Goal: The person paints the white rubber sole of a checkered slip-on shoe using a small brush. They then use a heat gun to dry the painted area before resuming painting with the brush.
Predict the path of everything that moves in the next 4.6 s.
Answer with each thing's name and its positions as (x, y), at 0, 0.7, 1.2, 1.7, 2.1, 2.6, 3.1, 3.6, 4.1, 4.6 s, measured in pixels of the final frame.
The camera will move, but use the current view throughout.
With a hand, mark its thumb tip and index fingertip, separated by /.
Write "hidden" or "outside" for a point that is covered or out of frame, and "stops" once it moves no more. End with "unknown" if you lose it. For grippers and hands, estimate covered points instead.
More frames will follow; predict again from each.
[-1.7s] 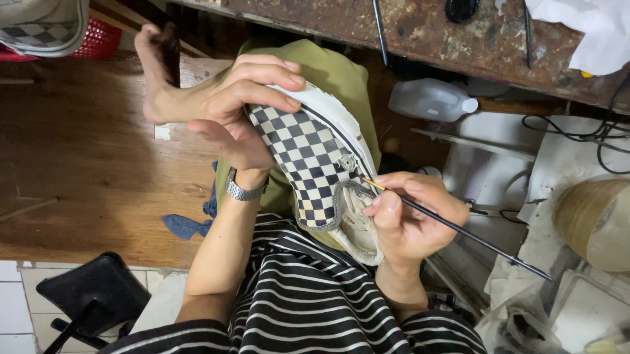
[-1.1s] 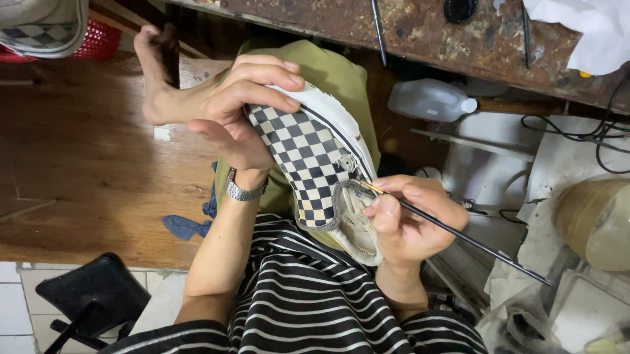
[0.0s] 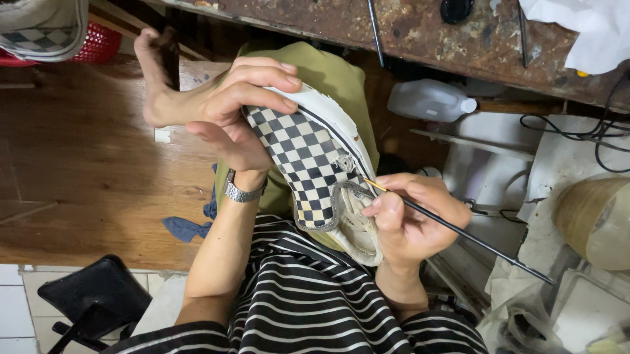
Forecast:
checkered slip-on shoe: (315, 168) (316, 169) (316, 169) (316, 169) (316, 169) (316, 169) (315, 169) (315, 171) (321, 171) (341, 179)
thin black paintbrush with gold ferrule: (456, 229) (451, 227) (449, 225) (452, 229) (451, 227) (451, 231) (452, 233) (448, 230) (484, 233) (517, 230)
left hand: (189, 133)/(291, 113) (190, 133)/(291, 113) (189, 135)/(292, 111) (189, 133)/(292, 113) (190, 133)/(291, 113) (189, 133)/(291, 113) (190, 134)/(291, 112) (188, 133)/(290, 113) (192, 141)/(285, 104) (191, 214)/(260, 158)
right hand: (391, 193)/(423, 187) (388, 193)/(417, 188) (387, 189)/(413, 187) (389, 193)/(417, 189) (386, 193)/(413, 189) (387, 194)/(414, 190) (390, 194)/(419, 192) (386, 195)/(412, 190) (438, 199)/(466, 208) (485, 203)/(504, 199)

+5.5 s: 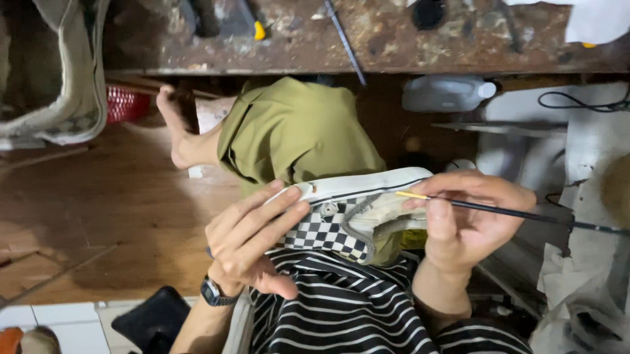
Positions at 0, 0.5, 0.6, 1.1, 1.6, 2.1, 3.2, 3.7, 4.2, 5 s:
thin black paintbrush with gold ferrule: (502, 210) (436, 251) (431, 256) (419, 261) (416, 260) (416, 260) (420, 260) (441, 257) (536, 37) outside
left hand: (291, 301)/(303, 208) (300, 295)/(314, 217) stops
right hand: (438, 201)/(477, 188) (397, 239)/(399, 235) (396, 236)/(396, 240) (378, 239)/(376, 237) (375, 237)/(371, 236) (373, 235)/(372, 234) (377, 233)/(376, 234) (405, 257)/(406, 248) (519, 32)/(510, 36) outside

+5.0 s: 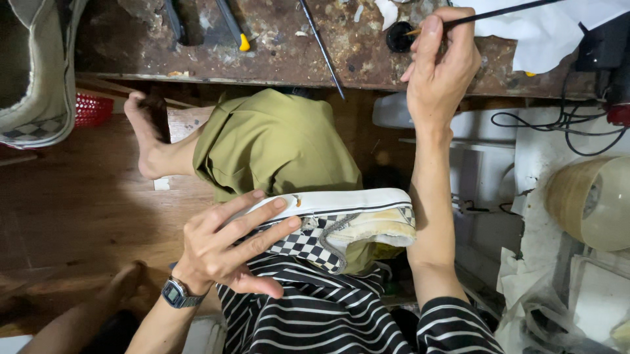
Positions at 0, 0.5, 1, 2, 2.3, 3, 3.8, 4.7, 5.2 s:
thin black paintbrush with gold ferrule: (480, 16) (474, 21) (433, 241) (417, 275) stops
right hand: (438, 21)/(428, 28) (445, 22)/(432, 26) (375, 228)/(365, 229) (358, 239)/(350, 243) stops

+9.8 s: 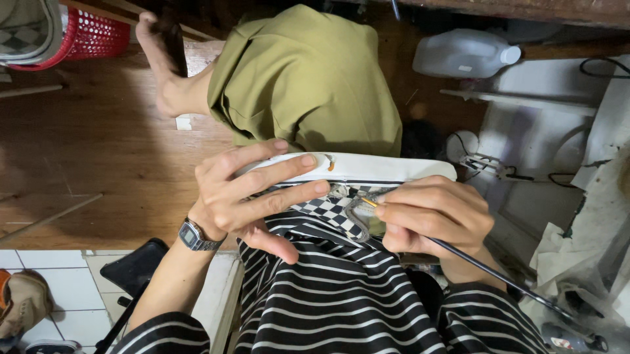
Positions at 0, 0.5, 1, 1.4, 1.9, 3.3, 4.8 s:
checkered slip-on shoe: (345, 193) (344, 193) (342, 193) (335, 198) (321, 201) (266, 228) (323, 178)
thin black paintbrush with gold ferrule: (465, 257) (465, 255) (463, 248) (464, 240) (469, 229) (524, 186) outside
left hand: (294, 267)/(321, 185) (294, 267)/(323, 184) (294, 266)/(321, 183) (291, 266)/(318, 186) (291, 261)/(315, 183) (176, 192)/(281, 161) (254, 151)/(300, 127)
right hand: (390, 204)/(381, 209) (384, 209)/(375, 209) (388, 205)/(379, 205) (388, 202)/(382, 201) (387, 202)/(388, 189) (476, 173)/(473, 163) outside

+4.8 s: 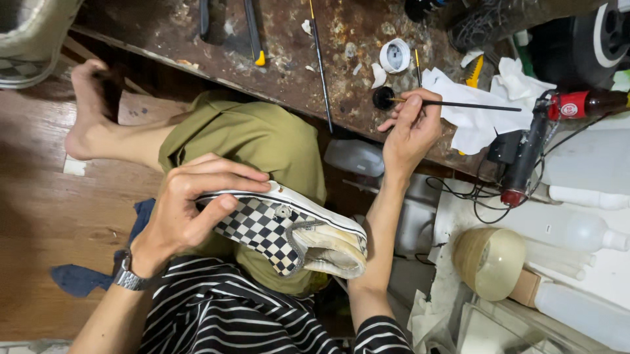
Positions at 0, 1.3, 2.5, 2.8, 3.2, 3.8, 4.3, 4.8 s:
checkered slip-on shoe: (285, 229) (272, 224) stops
thin black paintbrush with gold ferrule: (453, 104) (385, 278) (369, 275) stops
left hand: (240, 202)/(269, 190) (226, 215)/(269, 195) stops
right hand: (419, 97)/(405, 98) (336, 254)/(343, 251) (323, 261)/(324, 246) (323, 260)/(324, 243) (326, 253)/(325, 246) stops

